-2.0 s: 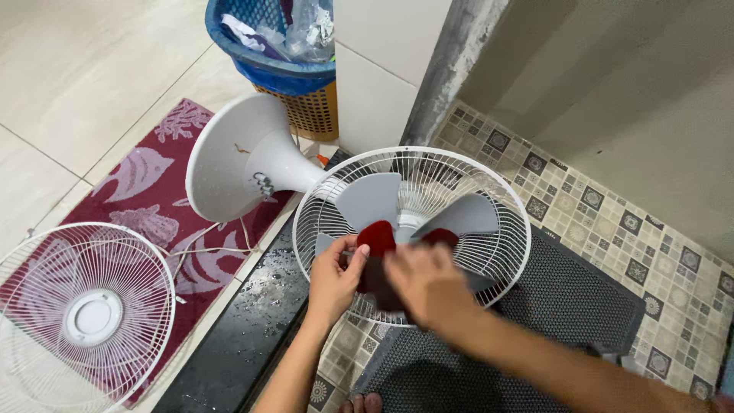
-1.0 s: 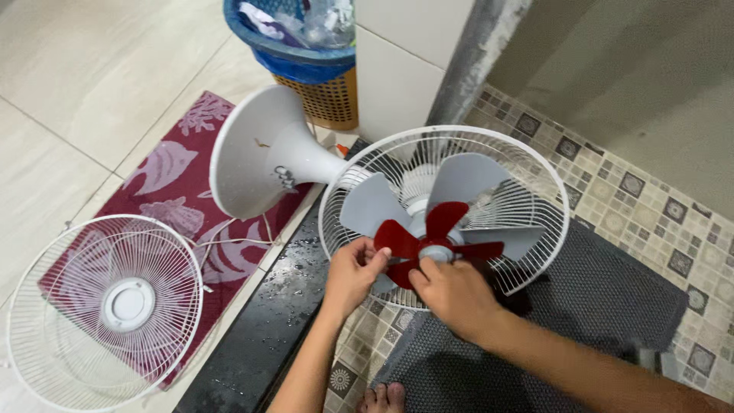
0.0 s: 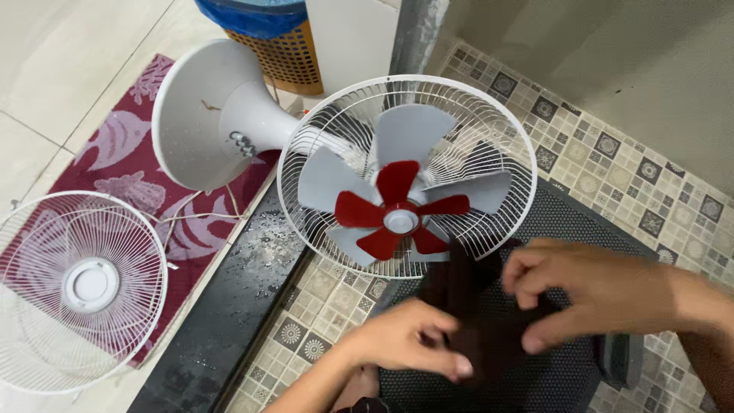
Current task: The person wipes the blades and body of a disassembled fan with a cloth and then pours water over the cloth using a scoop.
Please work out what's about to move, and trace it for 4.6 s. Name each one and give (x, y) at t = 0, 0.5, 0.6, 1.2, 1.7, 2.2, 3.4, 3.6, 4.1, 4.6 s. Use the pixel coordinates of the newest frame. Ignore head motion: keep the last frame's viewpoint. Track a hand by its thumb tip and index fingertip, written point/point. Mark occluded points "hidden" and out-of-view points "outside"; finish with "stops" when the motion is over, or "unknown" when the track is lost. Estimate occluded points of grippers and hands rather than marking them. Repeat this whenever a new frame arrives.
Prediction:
white desk fan with red and grey blades: (365, 166) (368, 163) (365, 162) (368, 165) (365, 168) (369, 158) (346, 161) (359, 173) (364, 191) (365, 201)
dark brown cloth: (487, 321) (447, 280) (446, 285) (436, 287) (432, 267) (400, 257) (444, 233) (448, 281) (592, 165) (495, 201)
left hand: (466, 370)/(458, 355) (365, 223)/(342, 205) (365, 223)/(351, 211) (367, 226)/(365, 224) (367, 228)/(364, 225) (373, 235)/(373, 236) (375, 254)/(380, 253) (376, 254)/(376, 253) (333, 202)/(326, 199) (359, 141)/(357, 137)
right hand: (521, 344)/(526, 322) (435, 246)/(433, 218) (428, 245)/(427, 216) (428, 244)/(413, 217) (397, 262)/(398, 235) (404, 276)/(404, 234) (392, 254)/(367, 236) (441, 265)/(422, 256) (652, 82)/(617, 37) (483, 154)/(493, 134)

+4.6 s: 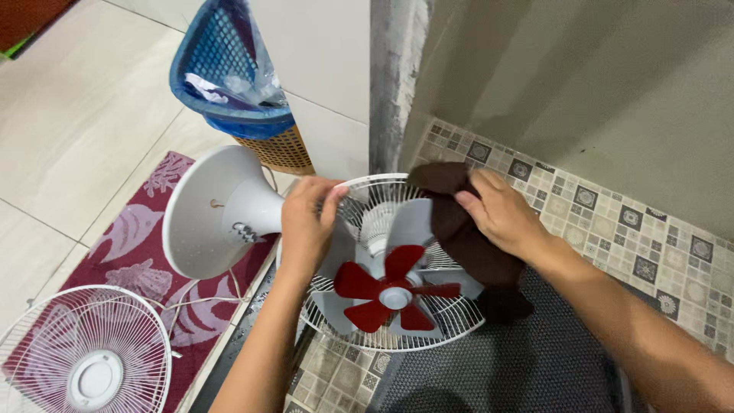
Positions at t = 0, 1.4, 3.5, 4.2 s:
white desk fan with red and grey blades: (350, 243) (336, 254) (352, 231) (350, 208)
dark brown cloth: (470, 235) (335, 189) (458, 305) (361, 262)
left hand: (342, 191)/(340, 187) (256, 248)/(257, 237) (279, 246)/(275, 243) (221, 249)/(271, 248)
right hand: (454, 194)/(462, 176) (369, 216)/(345, 180) (518, 314)/(516, 305) (268, 259)/(263, 242)

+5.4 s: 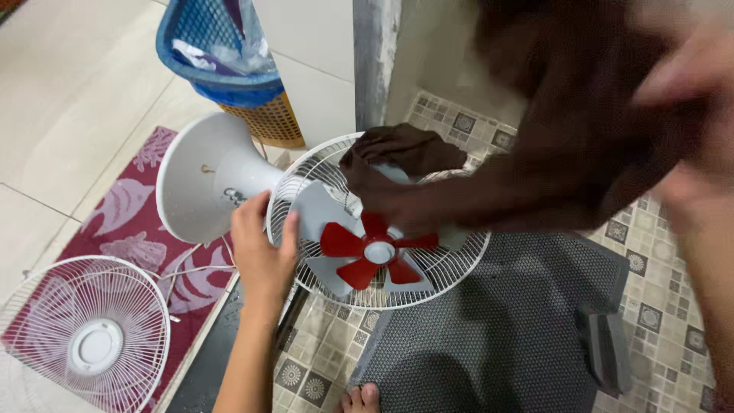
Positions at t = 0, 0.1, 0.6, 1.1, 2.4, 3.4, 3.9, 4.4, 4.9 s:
white desk fan with red and grey blades: (338, 212) (359, 212) (380, 211) (393, 218) (276, 208) (252, 373) (484, 255) (485, 190) (508, 196)
dark brown cloth: (550, 149) (574, 121) (583, 132) (485, 186) (393, 243) (537, 159) (659, 156) outside (506, 169)
left hand: (298, 216)/(270, 195) (339, 206)/(314, 180) (458, 158)/(445, 125) (468, 163)/(443, 139) (356, 179)/(336, 166) (42, 122)/(176, 170) (534, 36)/(531, 97) outside/(559, 44) (570, 99)/(511, 9)
right hand: (535, 130)/(512, 97) (565, 66)/(545, 25) (547, 103)/(545, 76) (507, 196)/(507, 203) (380, 187)/(364, 189) (595, 50)/(536, 68) outside/(703, 60) outside (493, 199)/(504, 151)

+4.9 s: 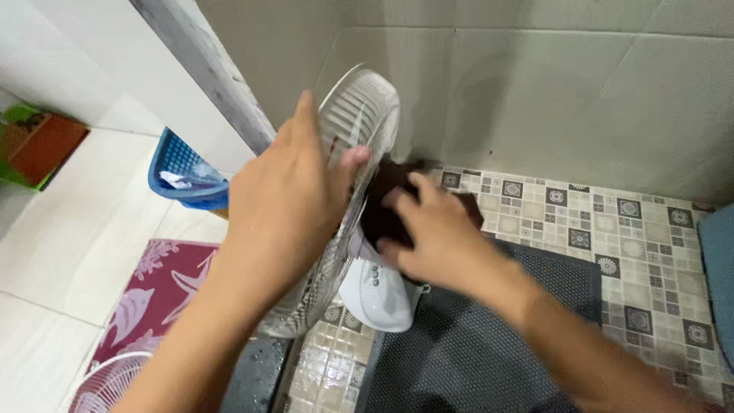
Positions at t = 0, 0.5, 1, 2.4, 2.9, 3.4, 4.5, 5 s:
white desk fan with red and grey blades: (350, 235) (353, 216) (369, 216) hidden hidden hidden hidden hidden
dark brown cloth: (401, 206) (436, 205) (519, 294) outside outside outside outside outside
left hand: (370, 157)/(316, 103) (333, 123)/(337, 106) (338, 110)/(334, 79) outside/(732, 247) outside outside outside outside
right hand: (393, 234)/(399, 191) (386, 267)/(387, 218) (509, 263)/(504, 246) unknown

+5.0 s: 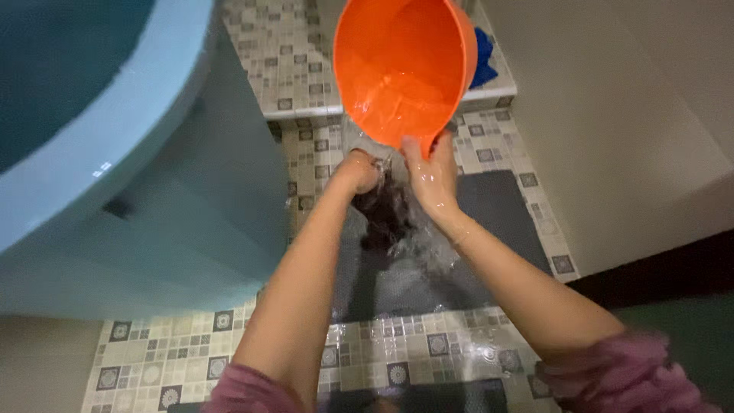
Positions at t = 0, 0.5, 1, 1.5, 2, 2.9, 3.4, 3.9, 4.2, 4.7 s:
dark brown cloth: (384, 212) (362, 234) (324, 232) (286, 256) (351, 212) (359, 242) (355, 193) (351, 238) (375, 290) (379, 252)
orange plastic water scoop: (404, 71) (387, 72) (72, 27) (91, 49) outside (341, 24) outside outside hidden hidden
left hand: (382, 170)/(372, 164) (359, 186)/(347, 179) (321, 196)/(303, 185) (286, 216)/(288, 207) (354, 141)/(355, 143) (347, 191)/(341, 188) (357, 123)/(364, 145) (310, 247)/(334, 256) (356, 242)/(389, 259) (360, 256)/(396, 233)
right hand: (407, 137)/(427, 130) (418, 152)/(429, 134) (139, 53)/(140, 47) (130, 69)/(147, 88) (327, 37)/(341, 41) (358, 62)/(362, 31) (356, 225)/(358, 105) (370, 240)/(353, 223) (398, 305)/(364, 295) (412, 243)/(377, 237)

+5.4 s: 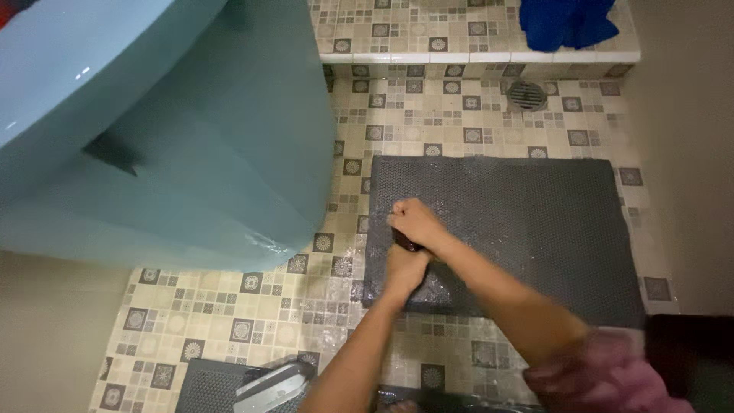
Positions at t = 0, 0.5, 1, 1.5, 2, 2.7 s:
dark brown cloth: (406, 241) (457, 272) (395, 247) (383, 262) (197, 364) outside
left hand: (431, 247)/(424, 248) (435, 281)/(474, 257) (424, 255)/(421, 263) (406, 260)/(377, 250) outside/(118, 386) outside
right hand: (387, 218)/(399, 221) (520, 188)/(453, 199) (365, 228)/(374, 235) (364, 239)/(377, 244) (226, 303)/(226, 290) outside

